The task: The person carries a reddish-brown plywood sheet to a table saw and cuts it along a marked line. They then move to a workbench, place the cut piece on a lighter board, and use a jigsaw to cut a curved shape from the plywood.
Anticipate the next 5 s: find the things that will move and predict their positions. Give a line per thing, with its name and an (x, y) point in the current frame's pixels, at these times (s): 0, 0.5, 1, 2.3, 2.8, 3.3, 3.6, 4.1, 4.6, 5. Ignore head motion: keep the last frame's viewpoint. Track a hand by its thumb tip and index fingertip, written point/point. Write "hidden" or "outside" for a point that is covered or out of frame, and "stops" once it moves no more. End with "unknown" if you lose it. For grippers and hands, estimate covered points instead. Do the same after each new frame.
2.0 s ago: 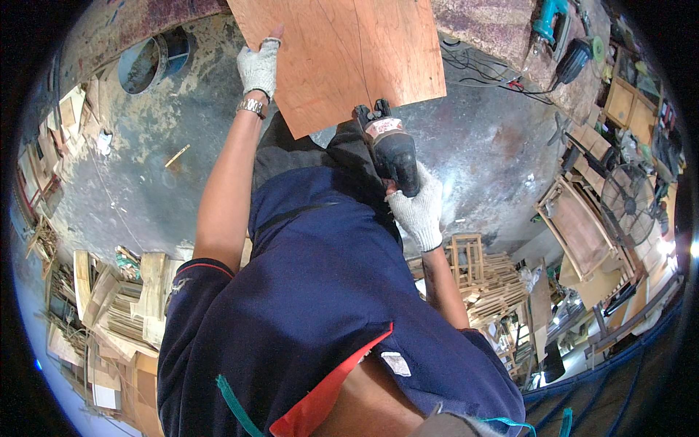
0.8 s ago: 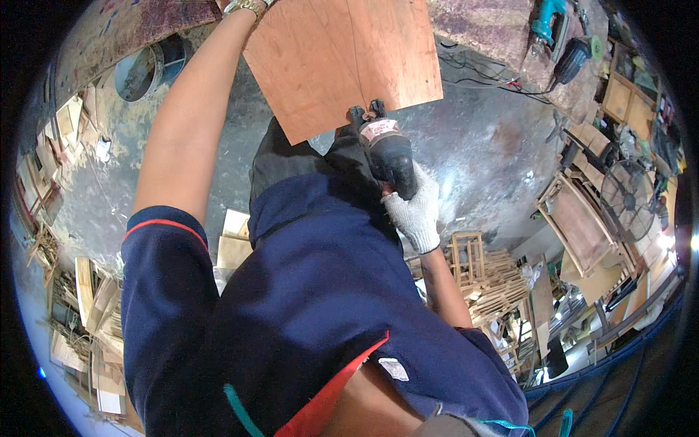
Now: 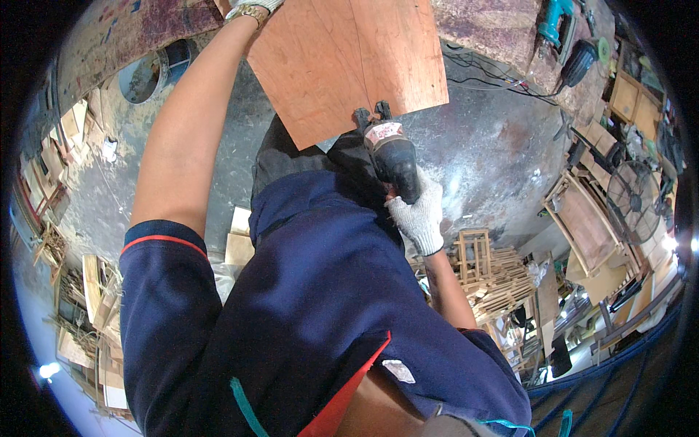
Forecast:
reddish-brown plywood sheet: (344, 42) (341, 42) (340, 42) (327, 22) (325, 25) (330, 25) (330, 25) (331, 25) (338, 23) (332, 24)
black cordless jigsaw: (390, 151) (391, 147) (389, 145) (384, 143) (387, 139) (387, 135) (388, 133) (387, 128) (386, 123) (384, 120)
right hand: (386, 196)/(397, 171) (389, 191)/(397, 170) (387, 189)/(395, 168) (378, 191)/(397, 162) (384, 186)/(394, 157) (387, 183)/(398, 156) (388, 179)/(396, 154) (389, 174)/(395, 149) (388, 169)/(394, 146) (391, 166)/(394, 143)

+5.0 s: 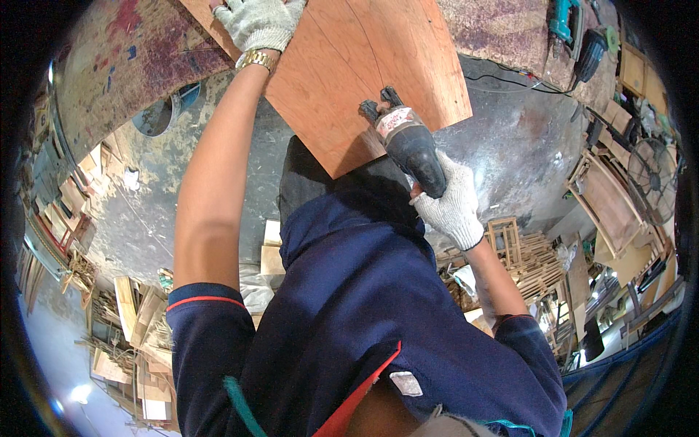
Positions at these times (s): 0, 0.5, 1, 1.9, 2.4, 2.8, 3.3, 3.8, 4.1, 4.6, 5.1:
reddish-brown plywood sheet: (341, 44) (339, 42) (340, 40) (339, 38) (337, 37) (340, 34) (332, 34) (328, 27) (322, 21) outside (320, 19)
black cordless jigsaw: (407, 141) (405, 136) (402, 132) (397, 123) (395, 120) (393, 116) (386, 112) (380, 106) (373, 99) (381, 91) (407, 125)
left hand: outside outside outside outside outside outside outside outside outside (245, 38)/(217, 55) (307, 82)/(306, 93)
right hand: (419, 186)/(420, 163) (417, 182)/(417, 160) (415, 179)/(416, 159) (407, 173)/(413, 148) (405, 172)/(410, 138) (401, 169)/(410, 138) (402, 158)/(401, 133) (391, 159)/(400, 126) (377, 147)/(386, 117) (386, 116)/(386, 98) (415, 149)/(416, 133)

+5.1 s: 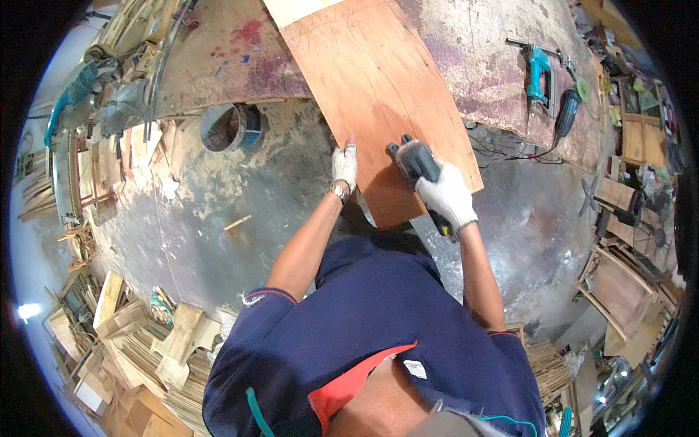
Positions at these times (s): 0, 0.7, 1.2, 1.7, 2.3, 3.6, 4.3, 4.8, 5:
reddish-brown plywood sheet: (369, 93) (396, 131) (398, 136) (397, 137) (396, 138) hidden hidden (395, 133) (395, 133)
black cordless jigsaw: (417, 165) (441, 203) (440, 204) (437, 202) (434, 201) (429, 191) (425, 184) stops
left hand: (351, 136)/(347, 151) (323, 50)/(296, 33) (326, 51)/(304, 33) unknown
right hand: (421, 182)/(424, 175) (451, 231)/(451, 218) (449, 236)/(449, 222) (448, 235)/(447, 222) (440, 237)/(443, 216) (433, 226)/(439, 205) (427, 218)/(433, 198) (425, 215)/(432, 195) (424, 214)/(432, 194)

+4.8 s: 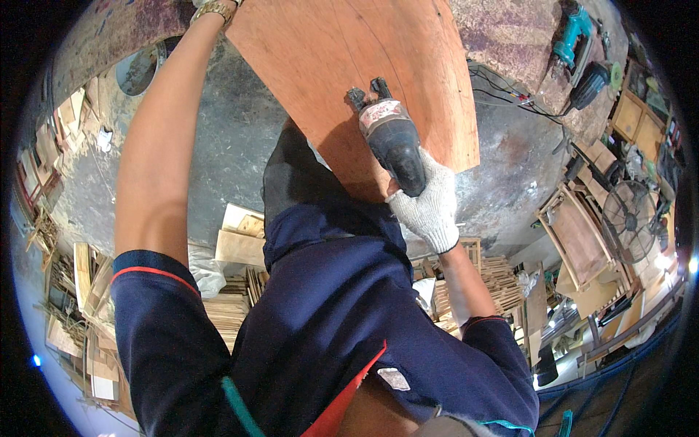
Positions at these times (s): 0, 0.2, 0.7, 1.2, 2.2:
black cordless jigsaw: (390, 134) (390, 133) (387, 128) (385, 124) (381, 111)
right hand: (390, 185)/(402, 154) (388, 182)/(401, 152) (383, 182)/(398, 147) (384, 175)/(396, 142) (378, 161)/(388, 132)

